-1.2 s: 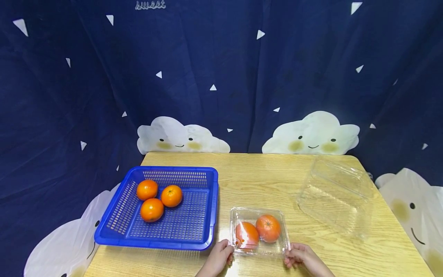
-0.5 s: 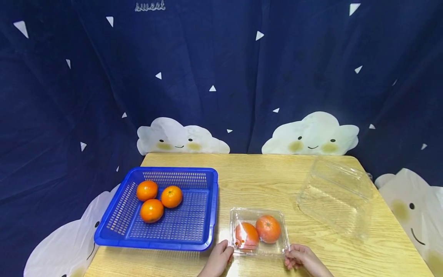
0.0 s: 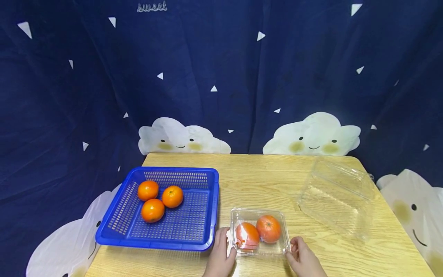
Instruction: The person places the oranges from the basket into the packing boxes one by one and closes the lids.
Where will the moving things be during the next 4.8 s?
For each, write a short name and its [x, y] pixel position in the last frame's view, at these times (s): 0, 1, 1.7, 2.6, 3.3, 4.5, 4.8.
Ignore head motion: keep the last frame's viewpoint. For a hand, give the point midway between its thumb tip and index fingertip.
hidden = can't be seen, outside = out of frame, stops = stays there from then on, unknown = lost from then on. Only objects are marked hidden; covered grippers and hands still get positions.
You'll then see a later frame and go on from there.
small clear plastic box with two oranges: [260, 232] [259, 231] [259, 228] [259, 217] [259, 205] [259, 191] [259, 188]
left hand: [234, 237] [246, 242] [247, 237] [248, 224] [250, 211] [252, 195] [252, 191]
right hand: [288, 248] [273, 244] [274, 241] [274, 229] [274, 215] [273, 199] [273, 195]

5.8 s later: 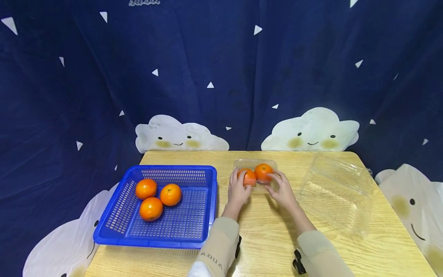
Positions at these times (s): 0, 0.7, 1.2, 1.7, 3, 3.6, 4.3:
left hand: [249, 178] [248, 172] [248, 171] [248, 170] [269, 181] [293, 188] [302, 193]
right hand: [268, 181] [266, 176] [266, 174] [265, 173] [295, 180] [331, 186] [360, 192]

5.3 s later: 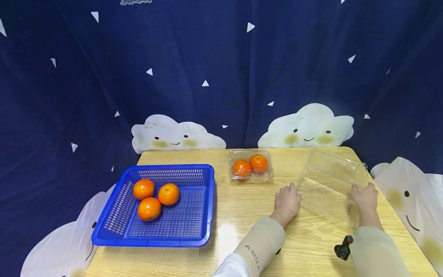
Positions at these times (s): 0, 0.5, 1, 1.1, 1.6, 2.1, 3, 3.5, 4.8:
large clear plastic clamshell box: [332, 189] [332, 189] [331, 189] [331, 189] [329, 189] [327, 189] [320, 188] [316, 191] [305, 196]
left hand: [299, 192] [299, 193] [298, 194] [298, 193] [295, 193] [293, 194] [289, 200] [285, 205] [279, 220]

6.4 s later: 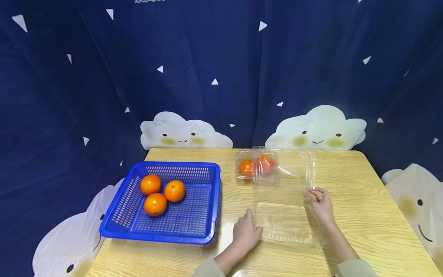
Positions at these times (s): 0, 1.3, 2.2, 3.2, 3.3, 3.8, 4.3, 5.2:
large clear plastic clamshell box: [284, 196] [269, 194] stops
left hand: [258, 223] [243, 219] [241, 219] [241, 220] [241, 220] [241, 219] [245, 211] [221, 197]
right hand: [312, 192] [298, 190] [297, 195] [300, 213] stops

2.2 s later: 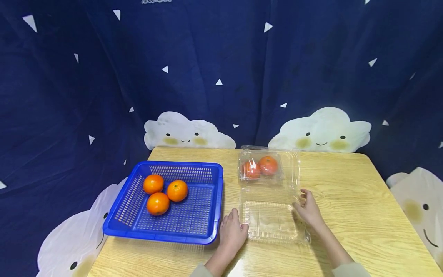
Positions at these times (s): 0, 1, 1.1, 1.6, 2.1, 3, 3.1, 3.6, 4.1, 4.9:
left hand: [243, 220] [243, 221] [243, 221] [243, 220] [247, 211] [223, 197] [218, 195] [200, 189] [190, 187] [186, 187]
right hand: [299, 197] [303, 215] stops

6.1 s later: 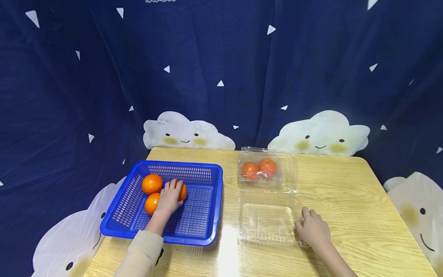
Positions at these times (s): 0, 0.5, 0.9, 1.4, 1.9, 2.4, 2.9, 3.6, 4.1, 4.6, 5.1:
orange: [177, 192] [179, 190] [182, 188] [195, 184] [212, 183] [227, 187] [243, 194] [262, 203] [272, 209] [280, 212] [284, 212]
left hand: [185, 191] [187, 190] [190, 188] [202, 184] [218, 183] [232, 188] [249, 195] [267, 205] [277, 210] [286, 214] [291, 214]

